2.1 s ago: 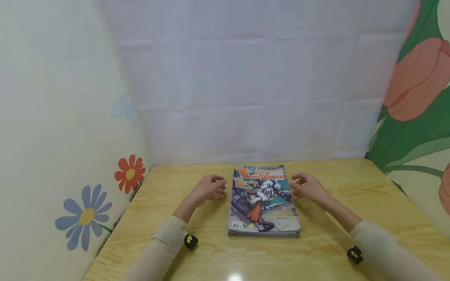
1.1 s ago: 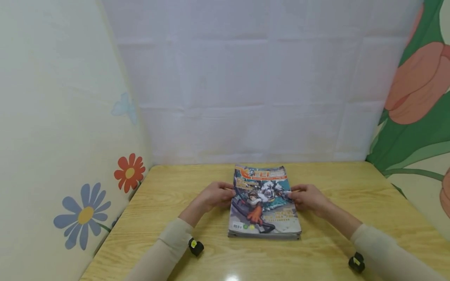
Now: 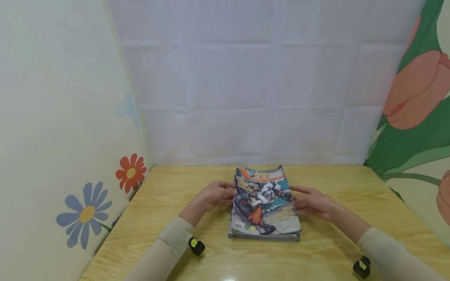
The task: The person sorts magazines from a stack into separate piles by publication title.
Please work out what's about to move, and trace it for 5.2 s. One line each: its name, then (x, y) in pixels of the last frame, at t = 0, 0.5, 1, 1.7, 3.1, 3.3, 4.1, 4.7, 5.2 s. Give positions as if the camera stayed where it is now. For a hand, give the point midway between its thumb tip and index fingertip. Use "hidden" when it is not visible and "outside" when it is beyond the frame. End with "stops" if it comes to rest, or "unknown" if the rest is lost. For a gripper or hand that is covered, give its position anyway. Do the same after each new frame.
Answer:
comic magazine with orange title: (264, 200) (269, 195) (291, 193) (320, 196) (327, 196) stops
left hand: (222, 189) (226, 183) (246, 180) (275, 184) (280, 179) (277, 178) (258, 183) (230, 191) (221, 198)
right hand: (276, 193) (282, 188) (301, 188) (328, 192) unknown

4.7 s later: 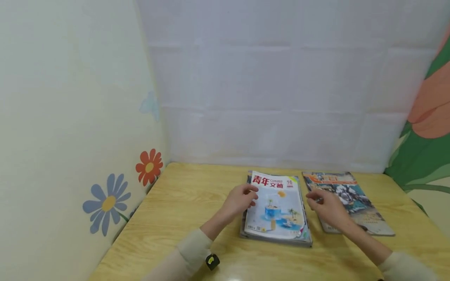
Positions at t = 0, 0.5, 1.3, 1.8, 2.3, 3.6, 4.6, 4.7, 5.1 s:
white magazine with red title and popsicle cover: (276, 205) (274, 204) (278, 204) (280, 204) (280, 196) (260, 185) (208, 177) (206, 179) (201, 182)
left hand: (242, 191) (233, 197) (238, 198) (243, 197) (242, 193) (221, 184) (176, 175) (173, 176) (169, 181)
right hand: (290, 197) (283, 198) (285, 209) (285, 207) (287, 201) (271, 190) (214, 180) (210, 182) (204, 187)

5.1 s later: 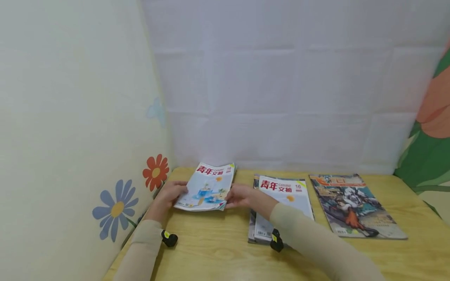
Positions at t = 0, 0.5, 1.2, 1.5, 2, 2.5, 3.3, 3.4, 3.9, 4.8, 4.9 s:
white magazine with red title and popsicle cover: (207, 186) (209, 190) (222, 194) stops
white magazine with red title and popsicle cover: (285, 207) (285, 207) (285, 207) (285, 207) (285, 207) (285, 207) (301, 208) (301, 207) (309, 209) (312, 201) (312, 200)
left hand: (175, 185) (175, 186) (189, 175) (204, 178) (226, 190) (240, 205) (243, 205) (242, 203) (250, 200) (250, 191) (249, 190)
right hand: (211, 191) (215, 192) (234, 185) (247, 185) (272, 194) (292, 202) (293, 209) (293, 210) (293, 208) (294, 200) (294, 197)

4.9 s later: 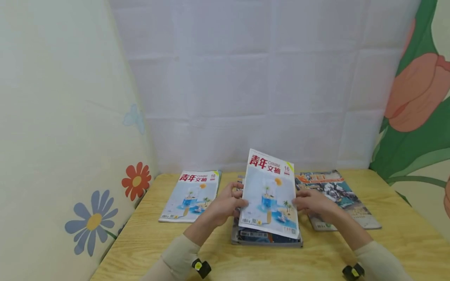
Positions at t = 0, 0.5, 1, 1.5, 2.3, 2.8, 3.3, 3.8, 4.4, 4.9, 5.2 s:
white magazine with red title and popsicle cover: (269, 193) (265, 181) (261, 181) (255, 177) (222, 175) (204, 177) (191, 185) (191, 192) stops
left hand: (231, 192) (226, 185) (221, 186) (215, 183) (185, 178) (167, 176) (155, 187) (155, 195) (156, 196) (156, 192) (167, 186)
right hand: (276, 196) (277, 185) (273, 187) (266, 183) (234, 181) (214, 182) (198, 190) (197, 196) (196, 203) (209, 195) (218, 196)

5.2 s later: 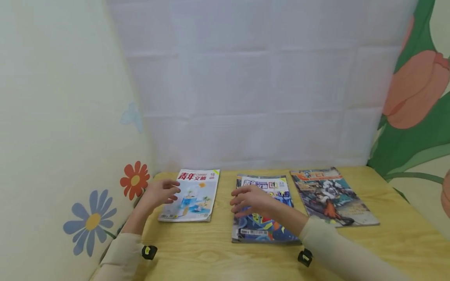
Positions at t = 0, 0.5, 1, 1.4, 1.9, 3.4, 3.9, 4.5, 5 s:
purple illustrated magazine: (266, 208) (266, 208) (266, 208) (266, 208) (268, 204) (275, 207) (273, 197) (264, 187) (243, 188)
left hand: (167, 186) (190, 188) (211, 199) (223, 192) (229, 197) (236, 200) (230, 192) (221, 187) (202, 184)
right hand: (218, 195) (237, 195) (261, 196) (272, 198) (274, 204) (278, 204) (280, 191) (271, 185) (251, 190)

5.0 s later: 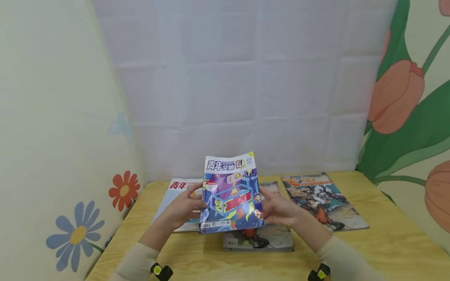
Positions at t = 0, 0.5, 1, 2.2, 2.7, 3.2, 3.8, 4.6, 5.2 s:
purple illustrated magazine: (231, 194) (214, 193) (196, 196) (182, 202) stops
left hand: (193, 192) (177, 194) (159, 194) (147, 200) (146, 201) (150, 191) (180, 193) (207, 201) (213, 206)
right hand: (241, 196) (223, 196) (204, 201) (185, 209) (193, 203) (206, 192) (224, 199) (261, 198) (268, 205)

